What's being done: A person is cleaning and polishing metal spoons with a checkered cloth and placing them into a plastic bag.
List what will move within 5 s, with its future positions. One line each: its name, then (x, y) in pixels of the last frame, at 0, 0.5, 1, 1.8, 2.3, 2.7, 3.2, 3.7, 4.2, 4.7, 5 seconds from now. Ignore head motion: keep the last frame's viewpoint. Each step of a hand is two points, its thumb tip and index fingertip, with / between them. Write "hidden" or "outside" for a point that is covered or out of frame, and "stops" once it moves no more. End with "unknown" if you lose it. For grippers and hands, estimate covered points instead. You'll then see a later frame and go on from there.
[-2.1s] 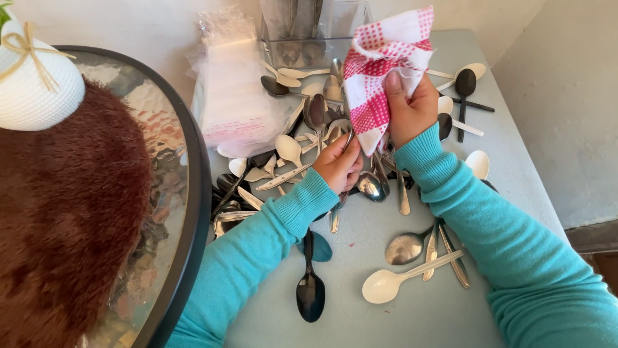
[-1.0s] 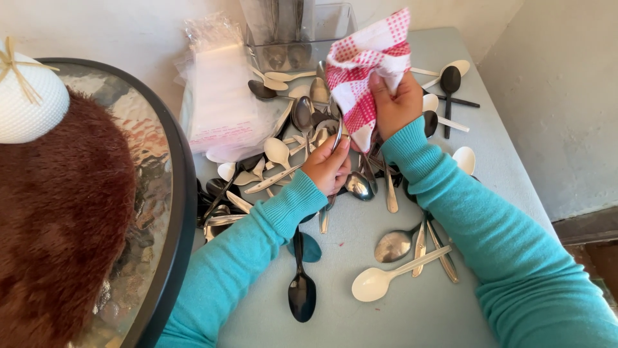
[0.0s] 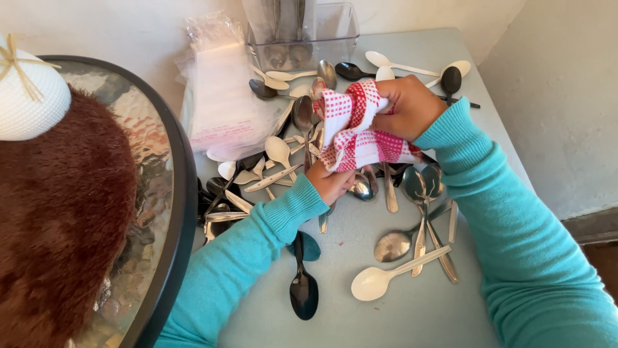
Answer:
red and white checkered cloth: (357, 126) (350, 77) (376, 63) (344, 85) (404, 52) (382, 61) (358, 79) (327, 104) (328, 105) (335, 105) (354, 89)
left hand: (357, 155)/(359, 176) (348, 148)/(359, 169) (349, 148)/(360, 165) (343, 155)/(341, 168) (353, 145)/(364, 159) (350, 146)/(362, 155) (348, 149)/(345, 171) (342, 153)/(341, 167) (342, 154)/(343, 162) (341, 156)/(344, 158) (343, 154)/(347, 157)
right hand: (348, 123)/(350, 109) (363, 79)/(360, 78) (380, 67)/(369, 69) (345, 94)/(347, 87) (398, 60)/(390, 66) (379, 66)/(368, 67) (355, 84)/(344, 90) (321, 110)/(323, 127) (323, 110)/(329, 134) (331, 106)/(330, 126) (350, 91)/(344, 106)

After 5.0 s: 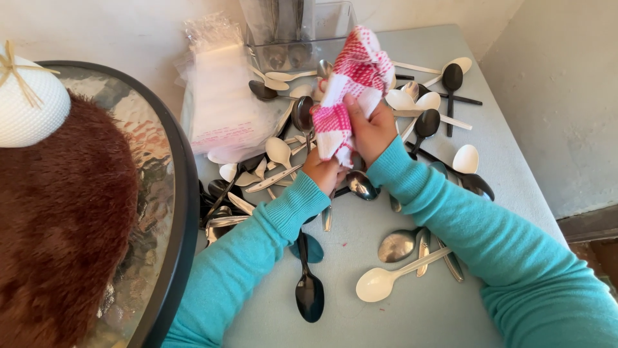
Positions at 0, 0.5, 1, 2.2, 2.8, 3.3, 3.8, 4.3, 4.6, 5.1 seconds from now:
red and white checkered cloth: (351, 89) (398, 51) (365, 86) (353, 146) (343, 165) (343, 165) (375, 120) (411, 55) (426, 48) (360, 97)
bunch of metal spoons: hidden (346, 128) (352, 147) hidden hidden hidden hidden (362, 136) (353, 122) hidden
left hand: (342, 154)/(347, 157) (350, 144)/(356, 164) (354, 155)/(359, 174) (369, 173)/(367, 174) (366, 171)/(368, 169) (375, 171)/(378, 167) (369, 167)/(374, 178) (354, 155)/(366, 172) (342, 150)/(358, 162) (350, 165)/(354, 174)
right hand: (348, 91)/(342, 106) (391, 59)/(386, 61) (370, 104)/(362, 93) (389, 146)/(390, 137) (383, 164)/(376, 159) (383, 156)/(375, 157) (392, 124)/(384, 123) (403, 59)/(401, 64) (438, 23)/(429, 23) (355, 122)/(345, 115)

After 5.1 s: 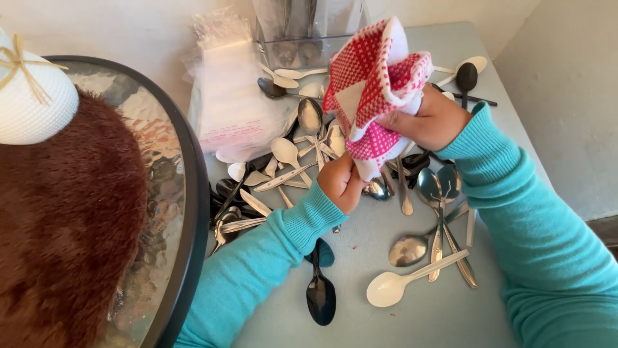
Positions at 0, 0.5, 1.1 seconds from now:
red and white checkered cloth: (377, 92) (371, 81) (407, 57)
left hand: (364, 162)/(367, 172) (356, 154)/(365, 158) (368, 156)/(370, 162)
right hand: (371, 118)/(360, 111) (359, 94)/(360, 97) (403, 60)/(400, 51)

